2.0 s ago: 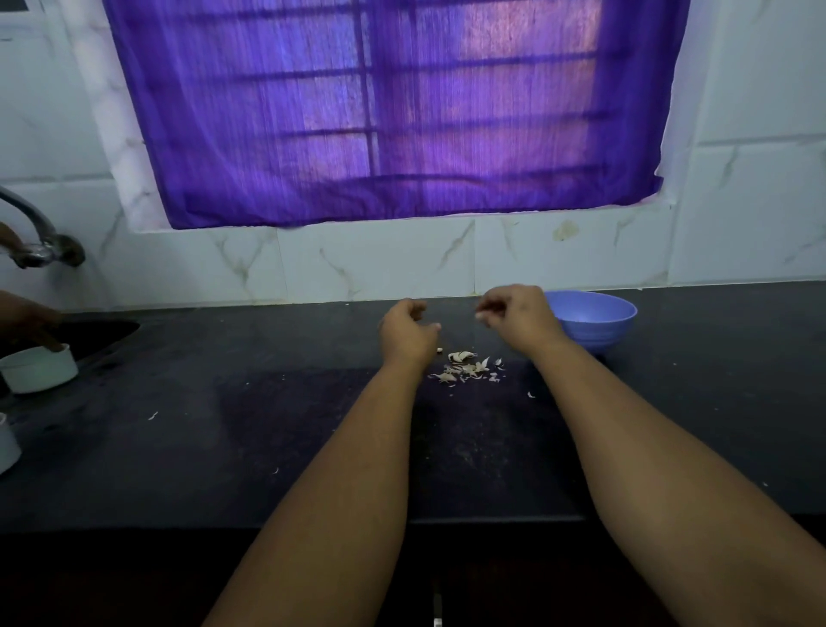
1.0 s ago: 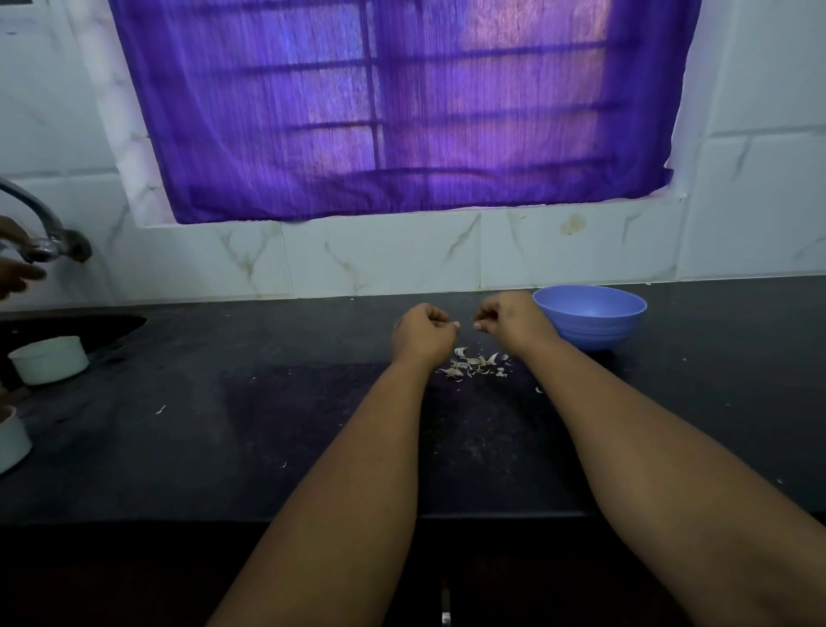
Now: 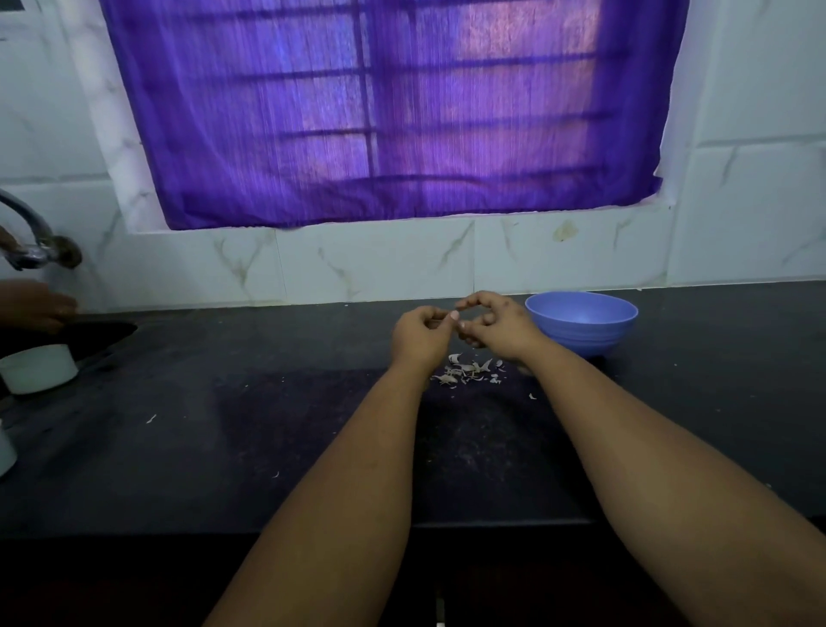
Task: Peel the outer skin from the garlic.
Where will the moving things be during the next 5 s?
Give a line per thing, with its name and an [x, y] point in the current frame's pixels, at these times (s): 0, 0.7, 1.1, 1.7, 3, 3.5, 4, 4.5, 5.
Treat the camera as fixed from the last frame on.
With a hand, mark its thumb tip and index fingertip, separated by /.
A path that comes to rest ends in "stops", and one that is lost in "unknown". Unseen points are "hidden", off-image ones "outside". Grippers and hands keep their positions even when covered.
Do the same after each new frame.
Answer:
small white garlic clove: [456, 317] [453, 299] [444, 306] [448, 315] [455, 322] [456, 323] [458, 322] [481, 316] [471, 322]
left hand: [452, 315]/[452, 320] [451, 306]/[451, 293] [446, 305]/[443, 305] [444, 310]/[438, 311] [445, 316]/[443, 317] [449, 312]/[455, 313] [446, 317]/[452, 321] [438, 309]/[448, 324] [467, 361]/[451, 358]
right hand: [457, 327]/[457, 315] [457, 303]/[456, 298] [447, 313]/[444, 302] [448, 319]/[447, 308] [448, 328]/[449, 322] [456, 317]/[456, 322] [460, 319]/[453, 320] [486, 314]/[480, 310] [471, 316]/[467, 311]

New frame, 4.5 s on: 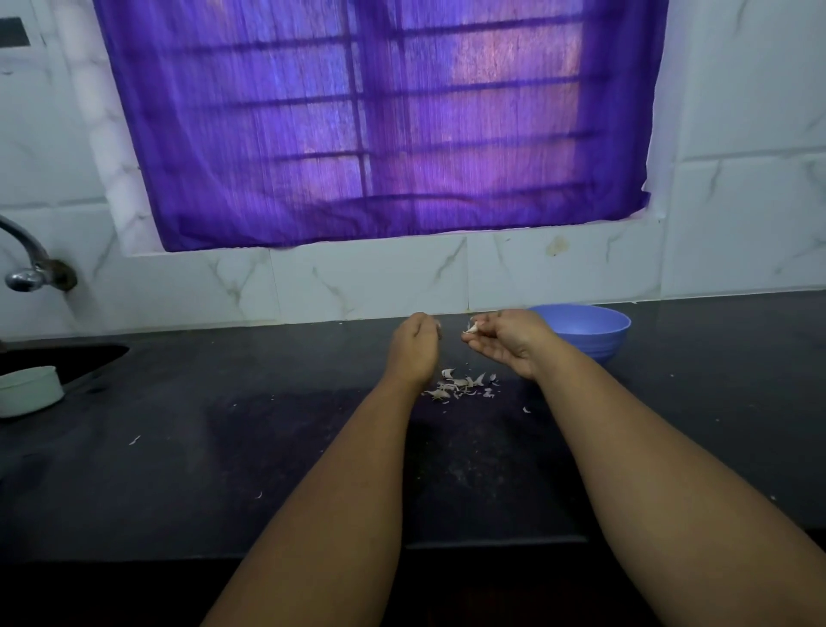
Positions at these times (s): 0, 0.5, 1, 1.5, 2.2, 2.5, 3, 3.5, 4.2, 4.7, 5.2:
small white garlic clove: [472, 328] [462, 335] [457, 329] [446, 324] [421, 326] [438, 324] [443, 323] [452, 326] [450, 324] [446, 322] [443, 317]
left hand: [429, 323]/[438, 337] [460, 375]/[443, 372] [452, 327]/[440, 321] [448, 325]/[449, 324] [421, 330]/[424, 325] [437, 334]/[437, 322] [442, 331]/[439, 325] [455, 332]/[449, 329] [444, 327]/[447, 330] [441, 324]/[449, 331] [445, 330]/[451, 323]
right hand: [478, 327]/[471, 323] [463, 329]/[458, 324] [462, 340]/[455, 324] [443, 343]/[451, 317] [470, 348]/[466, 343] [469, 351]/[469, 342] [463, 340]/[468, 335] [455, 324]/[452, 318] [452, 323]/[448, 318] [450, 320]/[444, 316] [448, 313]/[441, 309]

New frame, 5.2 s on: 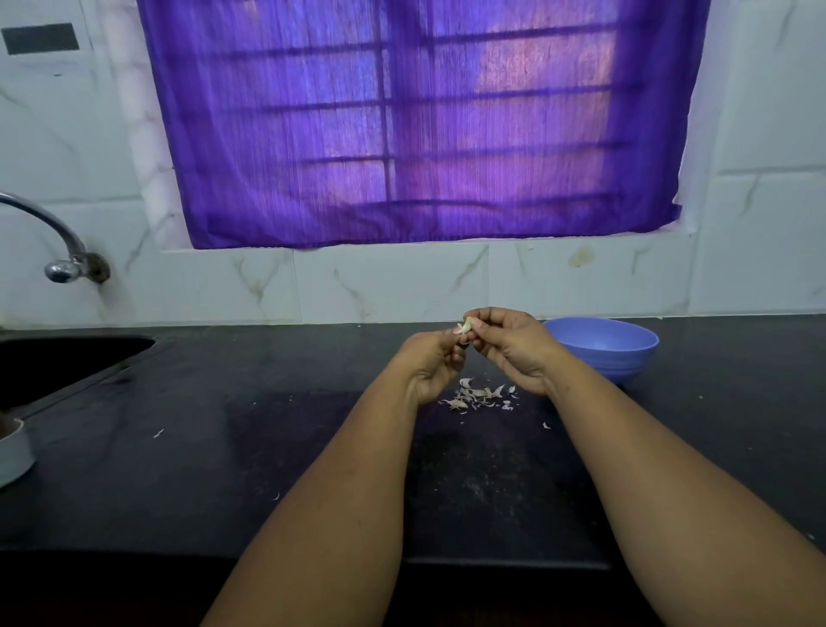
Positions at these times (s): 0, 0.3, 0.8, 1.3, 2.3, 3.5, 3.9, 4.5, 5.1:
small white garlic clove: [463, 327] [464, 327] [461, 328] [463, 336] [477, 336] [476, 340] [468, 335] [468, 339] [470, 345]
left hand: [465, 340]/[472, 333] [463, 340]/[473, 331] [453, 342]/[465, 334] [452, 344]/[449, 333] [448, 364]/[457, 362] [472, 339]/[477, 332] [474, 340]/[465, 336] [477, 350]/[467, 341] [477, 354]/[466, 342]
right hand: [469, 323]/[462, 319] [468, 324]/[461, 318] [468, 325]/[465, 318] [467, 326]/[464, 330] [483, 330]/[470, 331] [475, 337]/[480, 335] [474, 336]/[468, 348] [489, 364]/[486, 356] [492, 346]/[483, 341]

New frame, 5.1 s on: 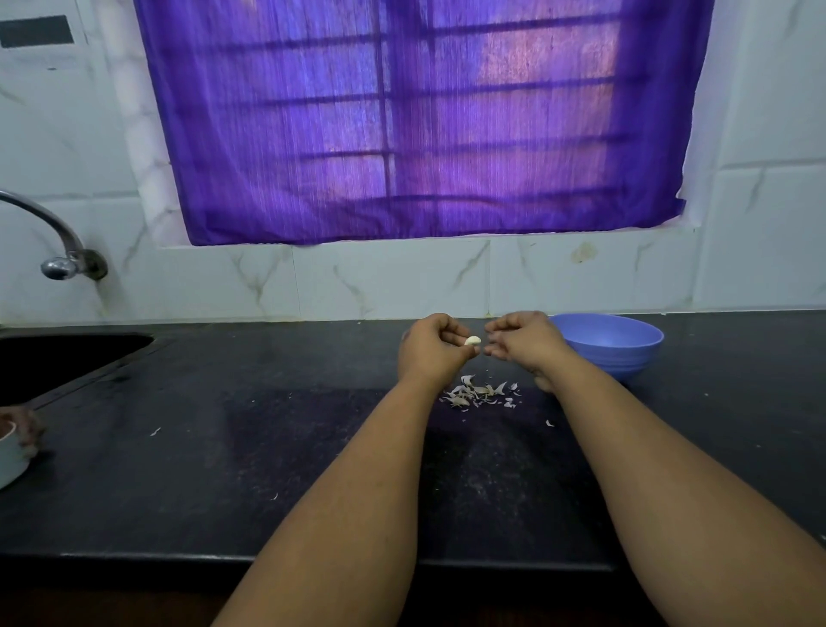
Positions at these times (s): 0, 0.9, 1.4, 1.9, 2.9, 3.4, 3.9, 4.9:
left hand: [479, 350]/[468, 339] [477, 330]/[476, 325] [481, 342]/[480, 336] [480, 345]/[469, 338] [478, 335]/[482, 338] [479, 334]/[482, 333] [481, 342]/[479, 337] [478, 344]/[474, 339]
right hand: [494, 343]/[486, 338] [482, 321]/[476, 333] [487, 313]/[489, 329] [485, 356]/[499, 358] [478, 332]/[480, 323] [477, 332]/[484, 327] [479, 332]/[478, 340] [484, 330]/[479, 328]

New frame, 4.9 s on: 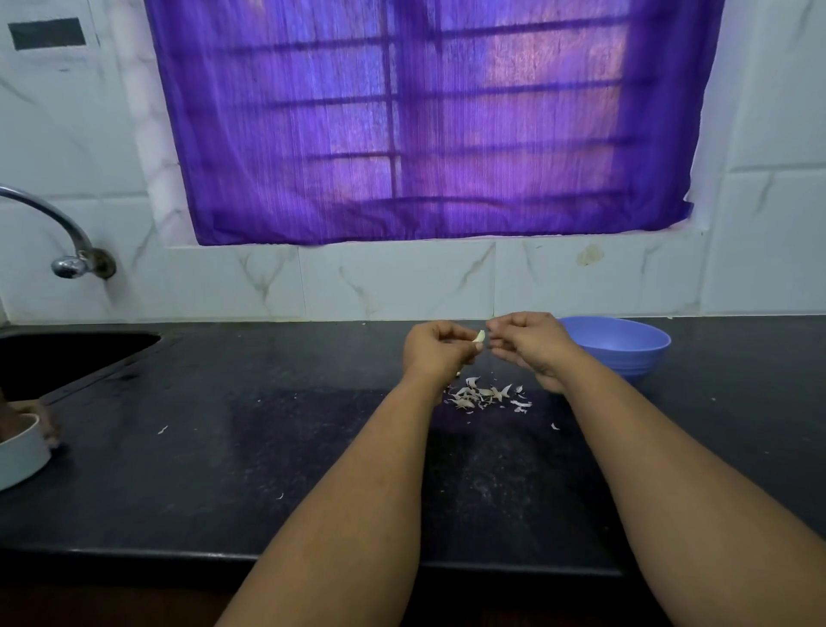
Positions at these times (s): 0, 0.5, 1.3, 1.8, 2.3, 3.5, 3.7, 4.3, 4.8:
left hand: [484, 347]/[479, 341] [478, 330]/[475, 336] [479, 333]/[484, 341] [476, 334]/[480, 334] [480, 330]/[474, 337] [482, 349]/[483, 341] [487, 351]/[483, 345] [492, 353]/[477, 345] [500, 332]/[486, 336]
right hand: [489, 332]/[485, 331] [482, 328]/[482, 325] [484, 330]/[478, 325] [481, 337]/[477, 328] [478, 332]/[481, 323] [494, 356]/[493, 346] [497, 349]/[497, 347] [481, 338]/[479, 330] [492, 329]/[486, 324]

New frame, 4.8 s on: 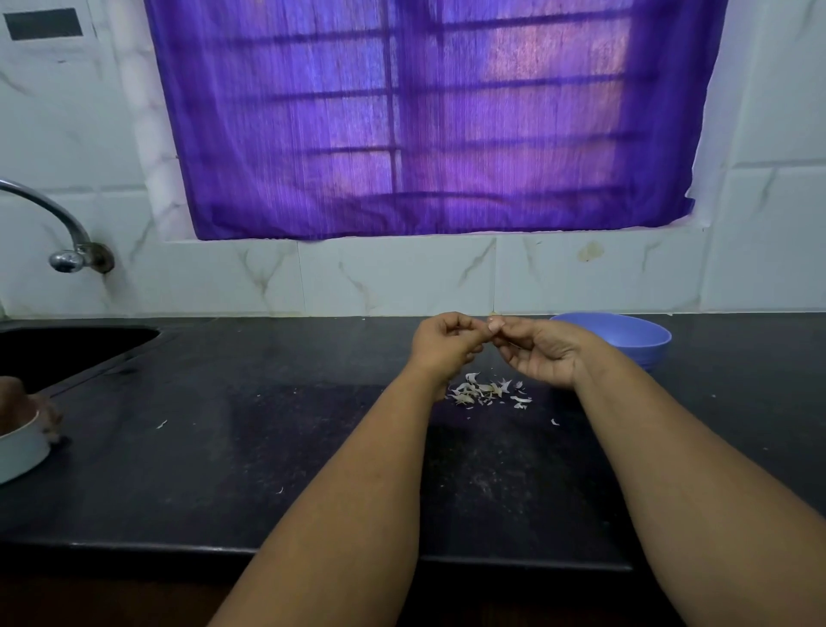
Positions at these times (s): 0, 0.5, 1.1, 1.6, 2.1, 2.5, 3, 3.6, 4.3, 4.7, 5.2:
small white garlic clove: [489, 330] [480, 326] [477, 315] [482, 321] [486, 320] [483, 326] [482, 324] [479, 322] [483, 332] hidden hidden
left hand: [500, 327]/[486, 332] [487, 335]/[484, 326] [476, 320]/[474, 309] [472, 316]/[476, 322] [484, 319]/[480, 324] [475, 323]/[472, 329] [476, 323]/[471, 332] [478, 319]/[481, 323] [482, 333]/[482, 328] [478, 345]/[497, 350] [473, 398]/[463, 381]
right hand: [492, 325]/[486, 319] [496, 309]/[487, 310] [480, 323]/[474, 309] [480, 324]/[478, 315] [483, 324]/[493, 316] [477, 330]/[470, 321] [478, 329]/[489, 320] [480, 326]/[480, 313] [486, 326]/[484, 325] [582, 301]/[571, 298] [503, 341]/[497, 335]

